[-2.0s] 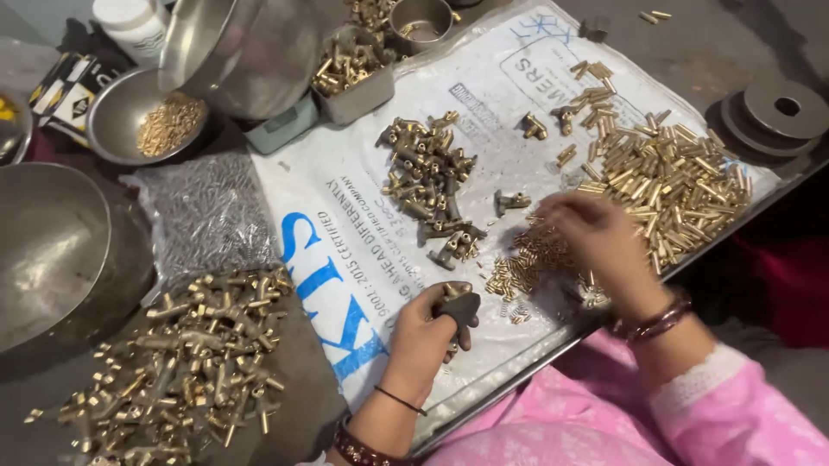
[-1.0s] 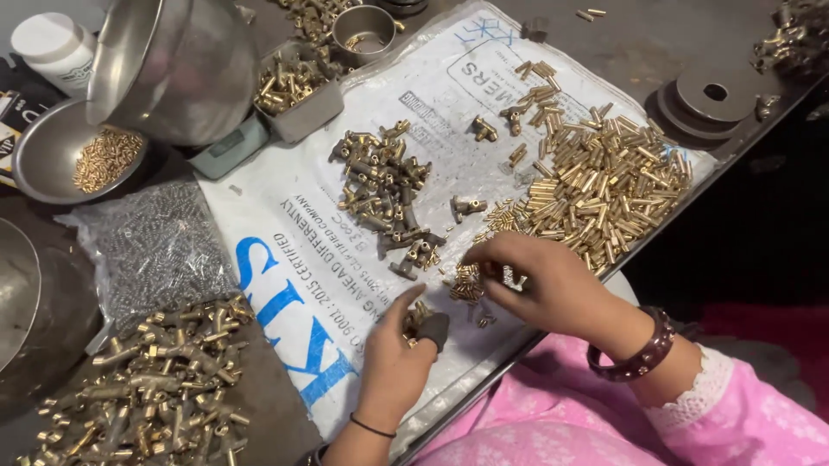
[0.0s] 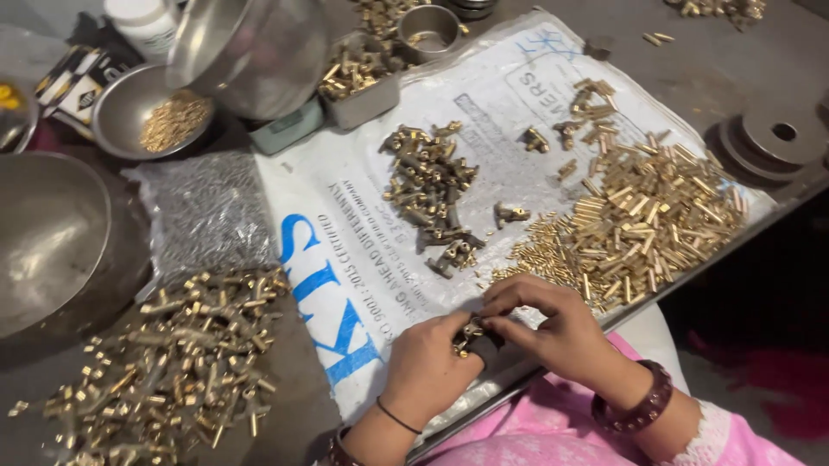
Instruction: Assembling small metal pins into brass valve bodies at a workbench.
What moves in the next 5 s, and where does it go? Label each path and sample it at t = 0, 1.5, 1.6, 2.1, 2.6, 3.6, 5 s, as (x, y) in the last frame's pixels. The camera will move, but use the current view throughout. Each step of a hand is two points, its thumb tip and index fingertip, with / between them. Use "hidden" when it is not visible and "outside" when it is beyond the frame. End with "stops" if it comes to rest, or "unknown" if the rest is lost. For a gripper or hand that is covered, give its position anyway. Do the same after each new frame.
handful of brass valve bodies: (469, 337) (467, 325) (469, 324) (461, 350) (452, 337) (460, 347) (464, 333)
left hand: (481, 346)/(471, 321) (468, 348)/(476, 311) (472, 347)/(484, 319) (479, 325)/(494, 327) (452, 308)/(474, 317) (451, 307)/(478, 310) (480, 325)/(488, 303)
right hand: (491, 330)/(490, 317) (498, 295)/(485, 289) (498, 301)/(481, 294) (495, 324)/(475, 275) (482, 291)/(482, 279) (492, 283)/(492, 273) (516, 299)/(506, 277)

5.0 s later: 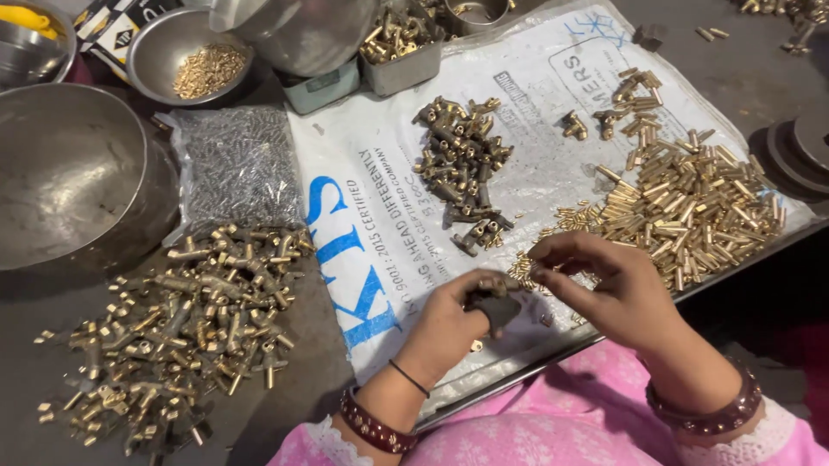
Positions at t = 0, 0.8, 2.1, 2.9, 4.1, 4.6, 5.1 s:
handful of brass valve bodies: (484, 311) (492, 311) (480, 314) (488, 295) (468, 319) stops
left hand: (501, 304)/(511, 283) (496, 325)/(504, 294) (501, 306)/(514, 292) (496, 312)/(502, 292) (454, 254)/(492, 301) (465, 261)/(491, 297) (470, 283)/(488, 303)
right hand: (542, 282)/(534, 258) (532, 307)/(527, 291) (628, 165)/(632, 154) (516, 267)/(513, 261) (512, 296)/(507, 281) (503, 303)/(497, 288) (501, 320)/(505, 306)

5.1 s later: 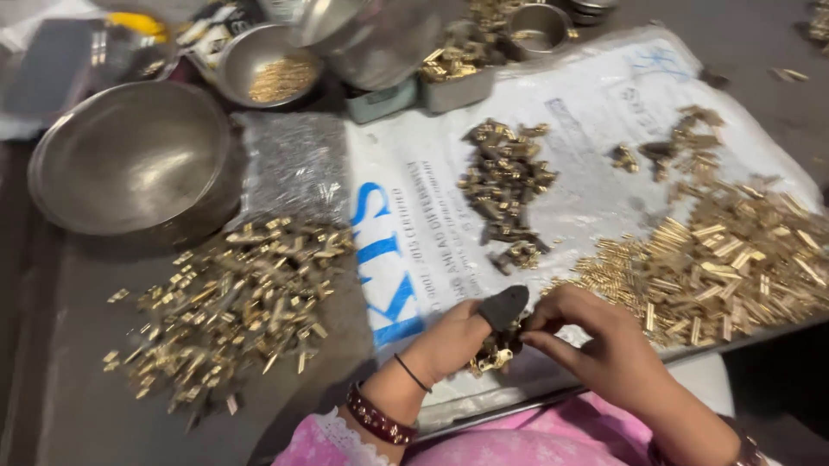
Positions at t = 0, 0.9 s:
left hand: (505, 303)/(521, 326) (482, 283)/(496, 265)
right hand: (533, 344)/(538, 330) (548, 265)/(549, 243)

